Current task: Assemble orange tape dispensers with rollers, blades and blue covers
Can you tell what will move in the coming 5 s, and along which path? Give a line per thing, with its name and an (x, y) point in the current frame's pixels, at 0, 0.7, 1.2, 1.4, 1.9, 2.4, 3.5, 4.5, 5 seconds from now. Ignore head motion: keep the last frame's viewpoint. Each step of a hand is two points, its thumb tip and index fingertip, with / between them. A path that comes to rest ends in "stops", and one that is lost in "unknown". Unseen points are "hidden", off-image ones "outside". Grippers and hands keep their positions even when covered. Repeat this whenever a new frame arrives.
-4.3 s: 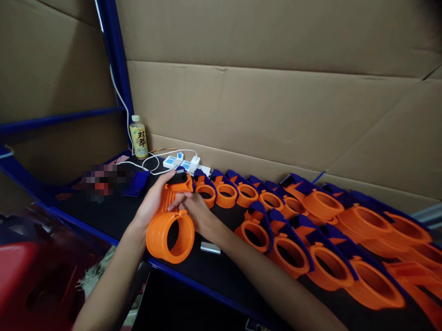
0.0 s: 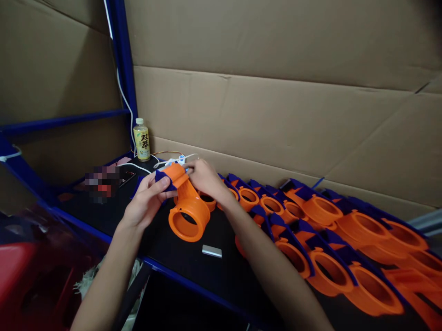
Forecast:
orange tape dispenser body: (186, 204) (200, 202) (205, 207) (205, 207) (203, 204) (200, 203) outside (416, 309) (416, 309)
orange tape dispenser body: (419, 294) (419, 294) (419, 294) (419, 294) (419, 294) (419, 294) hidden hidden (407, 262)
small blue side cap: (163, 180) (179, 180) (186, 184) (186, 184) (191, 201) (192, 215) (401, 268) hidden hidden
blue plastic cover: hidden (210, 187) (214, 192) (214, 192) (216, 202) (213, 214) (423, 266) (401, 273) hidden
left hand: (171, 176)/(175, 170) (189, 178)/(188, 174) (195, 183)/(190, 180) (195, 182)/(190, 181) (209, 208)/(197, 178) (209, 223)/(200, 182) (204, 190)/(211, 192) (206, 192)/(214, 196) (222, 210)/(228, 201)

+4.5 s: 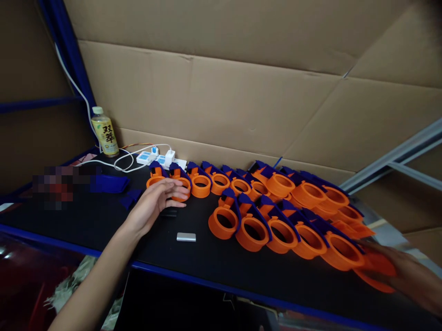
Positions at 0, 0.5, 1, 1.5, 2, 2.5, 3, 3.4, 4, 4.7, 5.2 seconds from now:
orange tape dispenser body: hidden (330, 215) (140, 194) (144, 211) (154, 227) (148, 228) (138, 208) (126, 199) (159, 217) (164, 214) (115, 210)
black roller: (168, 214) hidden hidden hidden hidden hidden hidden hidden (173, 178) (165, 178) (128, 166)
small blue side cap: (131, 198) (131, 198) (131, 198) (131, 198) (131, 198) (131, 198) (131, 198) (131, 198) (131, 198) (131, 198) (144, 183)
silver metal blade: (186, 236) (186, 236) (186, 236) (182, 232) (185, 185) (177, 184) (151, 168) (156, 172) (162, 177) (165, 171) hidden
left hand: (174, 181)/(182, 183) (189, 195)/(196, 187) (132, 159)/(147, 162) (159, 179)/(163, 178) (177, 194)/(179, 190) (175, 193)/(176, 190) (152, 172)/(157, 173) (133, 167)/(136, 163) (165, 178)/(170, 178) (168, 174)/(169, 184) (126, 158)/(138, 175)

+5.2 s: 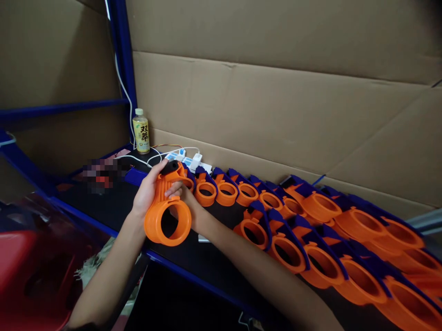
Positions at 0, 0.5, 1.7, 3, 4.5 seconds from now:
orange tape dispenser body: (168, 209) (165, 204) (180, 221) (177, 228) (154, 200)
black roller: (171, 167) (164, 165) (188, 177) (185, 181) hidden
small blue side cap: (172, 182) (184, 172) (201, 179) (197, 188) (152, 171)
left hand: (166, 159)/(175, 176) (162, 156)/(173, 168) (189, 168)/(196, 182) (192, 190)/(195, 181) (159, 167)/(163, 162)

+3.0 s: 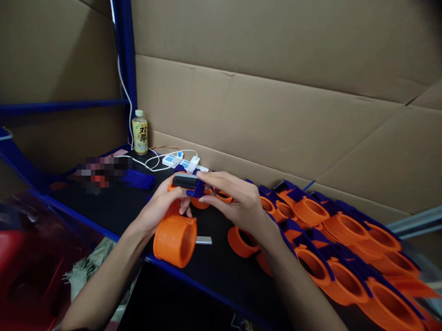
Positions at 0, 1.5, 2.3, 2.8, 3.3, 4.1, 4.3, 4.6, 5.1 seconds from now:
orange tape dispenser body: (175, 228) (153, 200) (138, 194) (141, 194) (147, 194) (180, 200) (187, 206) (187, 195) (189, 196)
small blue side cap: (197, 188) (153, 171) (124, 157) (129, 159) (135, 160) (169, 168) (181, 176) (173, 168) (174, 171)
blue plastic cover: (139, 179) hidden hidden hidden hidden (195, 174) (201, 174) (200, 178) (198, 180)
left hand: (191, 191)/(194, 183) (159, 168)/(163, 163) (126, 152)/(142, 152) (129, 149)/(148, 151) (138, 152)/(154, 156) (172, 163)/(182, 166) (187, 173)/(191, 168) (176, 164)/(180, 162) (177, 166)/(180, 161)
right hand: (204, 197)/(197, 173) (174, 208)/(169, 207) (142, 190)/(143, 190) (156, 189)/(157, 191) (161, 182)/(163, 183) (205, 173)/(197, 162) (197, 182)/(198, 164) (200, 188)/(194, 162) (197, 190)/(191, 165)

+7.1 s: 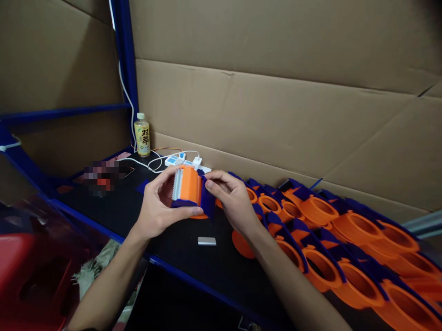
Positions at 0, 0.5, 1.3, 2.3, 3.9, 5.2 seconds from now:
orange tape dispenser body: (191, 191) (192, 195) (190, 194) hidden hidden outside
orange tape dispenser body: hidden hidden outside hidden hidden (196, 237)
small blue side cap: (184, 204) (184, 209) (182, 194) hidden hidden hidden
silver metal blade: (207, 241) (207, 241) (207, 241) (207, 241) (207, 241) (220, 198)
left hand: (204, 211)/(191, 168) (201, 217)/(197, 174) (197, 200)/(189, 167) (209, 191)/(213, 189) (223, 213)/(227, 201) (219, 214)/(220, 203)

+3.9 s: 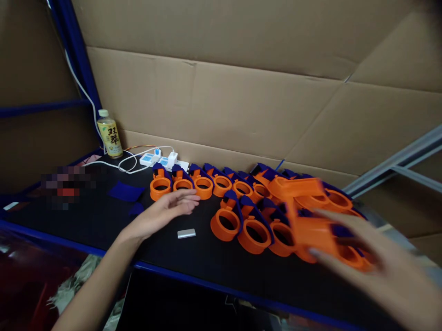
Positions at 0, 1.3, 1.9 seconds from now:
orange tape dispenser body: hidden (163, 231) (156, 226)
silver metal blade: (186, 234) (192, 190) (175, 185)
left hand: (194, 204)/(200, 191) (191, 205)/(193, 194) (179, 188)/(182, 185)

